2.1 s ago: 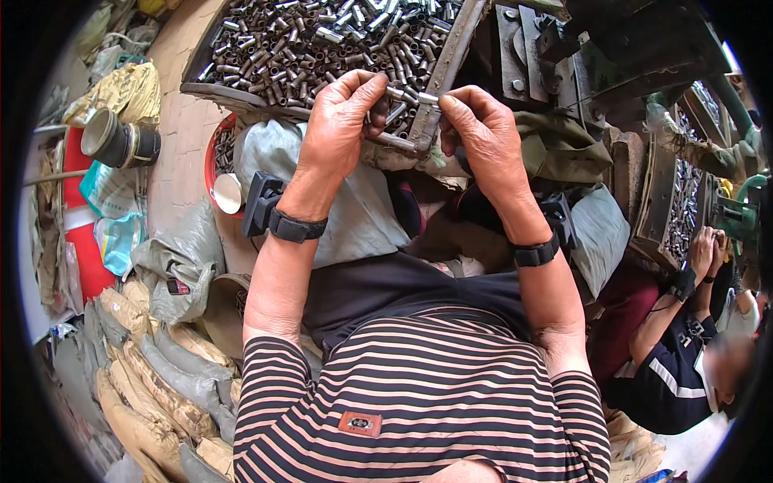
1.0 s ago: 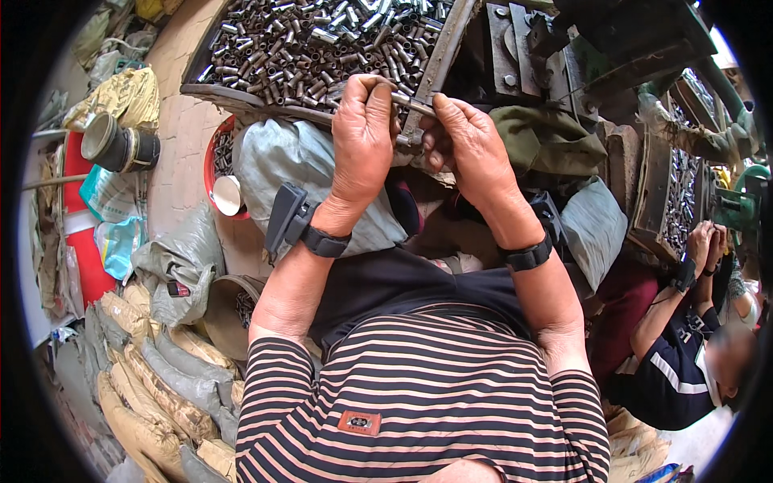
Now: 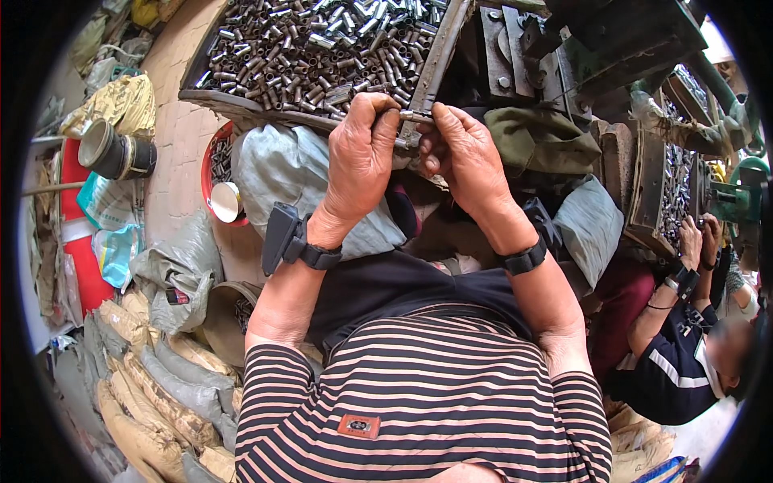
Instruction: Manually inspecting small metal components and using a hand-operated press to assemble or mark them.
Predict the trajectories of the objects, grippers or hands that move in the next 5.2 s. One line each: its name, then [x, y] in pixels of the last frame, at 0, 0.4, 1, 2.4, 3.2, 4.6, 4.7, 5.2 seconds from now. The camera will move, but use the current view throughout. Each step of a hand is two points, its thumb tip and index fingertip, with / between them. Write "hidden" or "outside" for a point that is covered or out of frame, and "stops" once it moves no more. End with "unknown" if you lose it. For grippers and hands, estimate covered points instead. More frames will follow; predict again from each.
dark metal tube: [402, 114] [405, 119] [373, 157] hidden hidden hidden hidden hidden
shiny metal sleeve: [422, 118] [419, 122] [383, 160] hidden hidden hidden hidden hidden
dark metal tube: hidden hidden hidden hidden [301, 68] [389, 119] [389, 120] [393, 127]
shiny metal sleeve: hidden hidden hidden hidden [399, 106] [410, 118] [408, 119] [406, 127]
bunch of assembled metal tubes: hidden hidden hidden [395, 203] hidden [366, 145] [365, 145] [360, 153]
left hand: [395, 111]/[393, 106] [400, 118]/[396, 112] [360, 145]/[372, 145] [382, 168]/[400, 170] [298, 68]/[300, 70] [369, 112]/[374, 109] [370, 113]/[373, 108] [384, 124]/[385, 116]
right hand: [441, 104]/[425, 123] [437, 108]/[423, 129] [391, 153]/[393, 176] [397, 118]/[397, 109] [412, 105]/[413, 106] [428, 116]/[426, 112] [426, 118]/[424, 114] [423, 126]/[423, 122]

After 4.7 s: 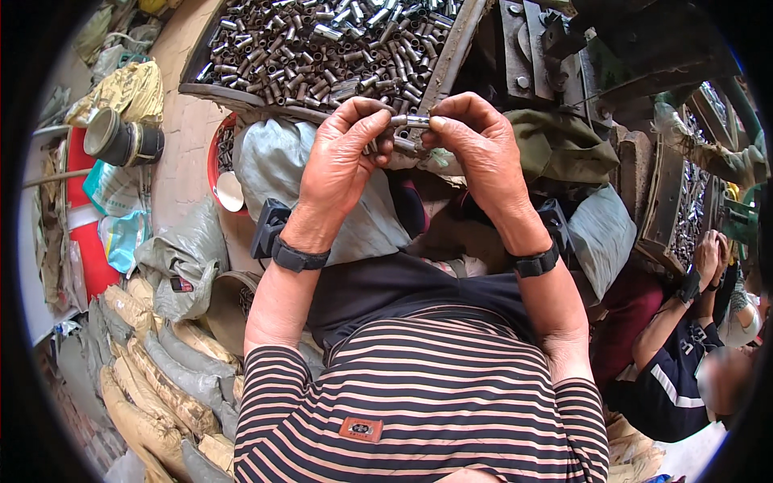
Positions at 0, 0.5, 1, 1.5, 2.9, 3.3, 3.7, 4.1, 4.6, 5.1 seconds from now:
dark metal tube: [397, 121] [401, 128] [367, 143] hidden hidden hidden hidden hidden hidden hidden
shiny metal sleeve: [418, 121] [416, 128] [378, 152] hidden hidden hidden hidden hidden hidden hidden
dark metal tube: hidden hidden hidden hidden [318, 64] [309, 80] [312, 91] [318, 94] [343, 96] [399, 99]
shiny metal sleeve: hidden hidden hidden hidden hidden hidden hidden [395, 58] [422, 59] [426, 98]
bunch of assembled metal tubes: [371, 146] [366, 154] [360, 163] hidden [306, 88] [297, 107] [297, 122] [302, 123] [326, 124] [375, 127]
left hand: [377, 112]/[381, 107] [391, 125]/[393, 116] [348, 128]/[362, 123] [316, 82]/[323, 79] [304, 61]/[314, 57] [289, 78]/[298, 71] [290, 95]/[296, 85] [298, 100]/[305, 90] [324, 97]/[331, 89] [379, 95]/[386, 90]
right hand: [437, 120]/[435, 115] [433, 128]/[433, 123] [395, 131]/[402, 126] [359, 96]/[368, 76] [407, 63]/[421, 58] [369, 88]/[380, 75] [363, 92]/[374, 77] [410, 56]/[418, 46] [436, 47]/[437, 55] [447, 97]/[444, 89]

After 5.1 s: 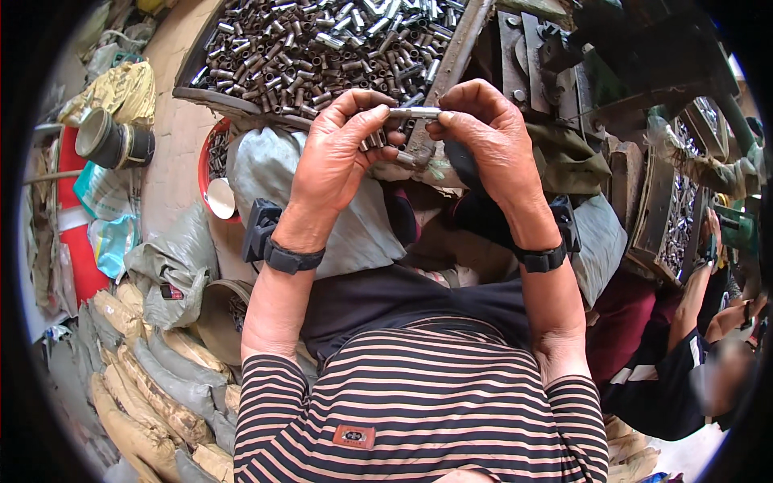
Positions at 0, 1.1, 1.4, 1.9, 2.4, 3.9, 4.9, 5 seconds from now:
green press handwheel with cloth-wrapped rim: [713, 167] [713, 167] [713, 167] [713, 167] [713, 167] [713, 167] [727, 155] [729, 150]
dark metal tube: [399, 112] [485, 146] [507, 162] [507, 161] [512, 156] [529, 163] [524, 67] [516, 56]
shiny metal sleeve: [425, 112] [502, 151] [520, 167] [523, 167] [527, 162] [537, 170] [535, 67] [527, 56]
bunch of assembled metal tubes: [373, 140] [458, 166] [485, 184] [482, 180] hidden hidden [514, 87] [504, 76]
left hand: [379, 108]/[385, 103] [474, 138]/[478, 128] [500, 154]/[508, 142] [499, 156]/[501, 148] [506, 155]/[509, 150] [526, 159]/[526, 154] [524, 66]/[521, 63] [516, 55]/[512, 52]
right hand: [446, 111]/[444, 103] [519, 159]/[516, 152] [536, 174]/[535, 168] [540, 174]/[538, 164] [544, 166]/[537, 168] [556, 174]/[548, 171] [710, 180]/[710, 169] [714, 174]/[707, 156]

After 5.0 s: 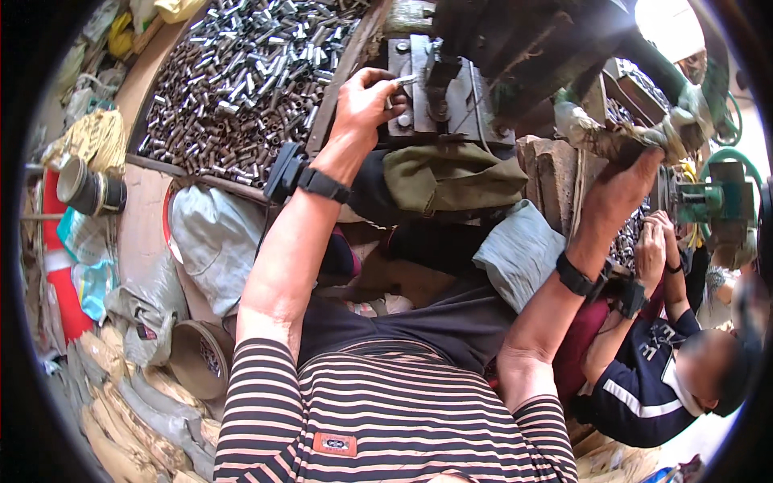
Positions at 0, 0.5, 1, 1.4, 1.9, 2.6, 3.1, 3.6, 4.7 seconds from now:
green press handwheel with cloth-wrapped rim: [658, 109] [648, 113] [661, 116] [651, 110] [641, 112] [636, 108] [650, 118] stops
dark metal tube: [399, 81] [412, 65] hidden hidden hidden hidden hidden hidden hidden
shiny metal sleeve: [411, 78] [424, 66] [422, 64] [420, 64] [421, 64] hidden hidden hidden hidden
bunch of assembled metal tubes: [389, 104] [402, 82] hidden hidden hidden hidden hidden hidden hidden
left hand: [396, 80]/[396, 78] [405, 61]/[407, 63] [426, 59]/[426, 62] [414, 55]/[411, 60] [414, 50]/[413, 54] [427, 55]/[428, 59] [409, 50]/[403, 58] [428, 58]/[426, 61] [421, 56]/[413, 53]
right hand: [648, 146]/[639, 129] [673, 110]/[666, 107] [671, 103]/[664, 98] [618, 123]/[616, 119] [675, 114]/[665, 108] [659, 115]/[656, 111] [664, 114]/[657, 108] [642, 117]/[643, 115] [615, 118]/[624, 117]

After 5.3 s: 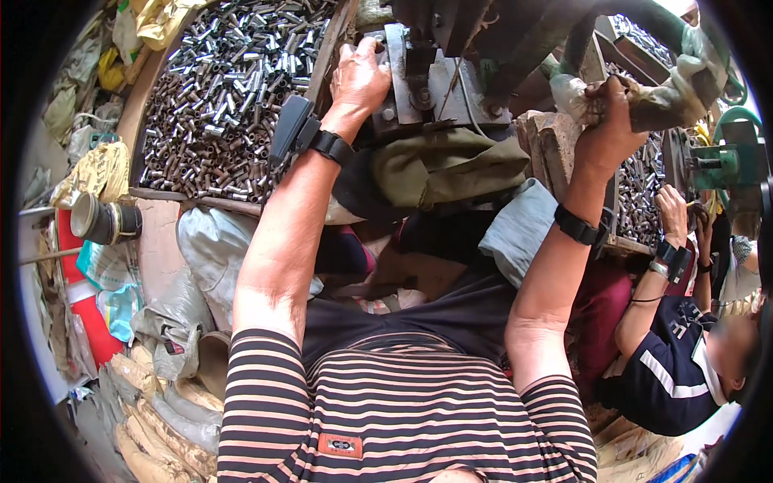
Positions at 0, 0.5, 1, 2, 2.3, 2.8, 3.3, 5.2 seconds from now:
green press handwheel with cloth-wrapped rim: [640, 75] [621, 97] [622, 94] [624, 88] stops
dark metal tube: hidden hidden hidden [242, 173] [271, 181] [292, 184] [295, 191] [277, 188]
shiny metal sleeve: hidden hidden hidden [271, 171] [286, 182] [305, 187] [315, 183] [294, 184]
left hand: [381, 65]/[376, 45] [241, 110]/[246, 101] [242, 167]/[234, 164] [232, 168]/[239, 169] [257, 181]/[262, 171] [277, 184]/[285, 178] [282, 194]/[286, 184] [266, 192]/[271, 184]
right hand: [604, 81]/[610, 79] [600, 104]/[608, 88] [457, 109]/[452, 107] [280, 174]/[283, 163] [295, 180]/[296, 177] [313, 192]/[313, 181] [321, 172]/[327, 175] [306, 184]/[313, 182]

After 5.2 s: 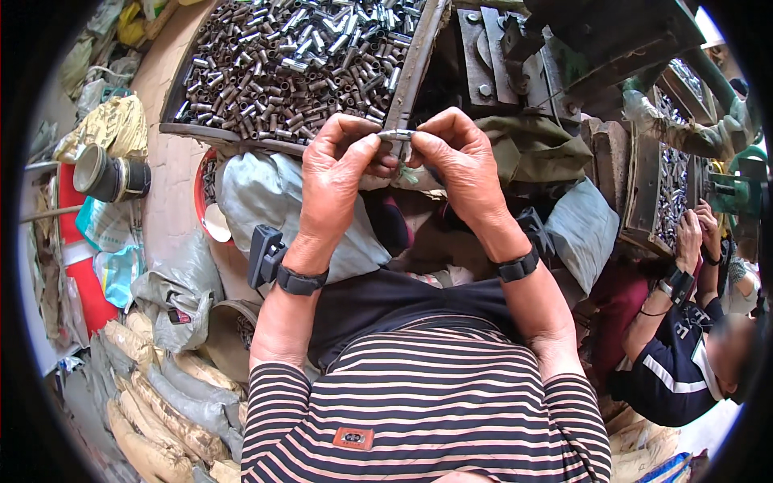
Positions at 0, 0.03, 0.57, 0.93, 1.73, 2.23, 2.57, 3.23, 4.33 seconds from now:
dark metal tube: [385, 134] [385, 134] [394, 163] [363, 137] hidden hidden hidden hidden hidden
shiny metal sleeve: [403, 134] [403, 134] [406, 161] [378, 145] hidden hidden hidden hidden hidden
dark metal tube: hidden hidden hidden hidden hidden [365, 108] [359, 116] [375, 123] [332, 116]
shiny metal sleeve: hidden hidden hidden hidden hidden [388, 105] [375, 115] [394, 125] [341, 126]
left hand: [371, 136]/[377, 130] [372, 137]/[378, 129] [390, 163]/[400, 143] [347, 125]/[361, 124] [345, 102]/[336, 91] [357, 114]/[356, 112] [366, 125]/[369, 112] [360, 114]/[369, 114] [317, 92]/[330, 94]
right hand: [420, 136]/[425, 136] [418, 137]/[424, 137] [422, 156]/[424, 156] [390, 142]/[389, 141] [386, 82]/[394, 67] [407, 100]/[405, 103] [396, 111]/[396, 111] [412, 122]/[410, 126] [403, 100]/[414, 81]

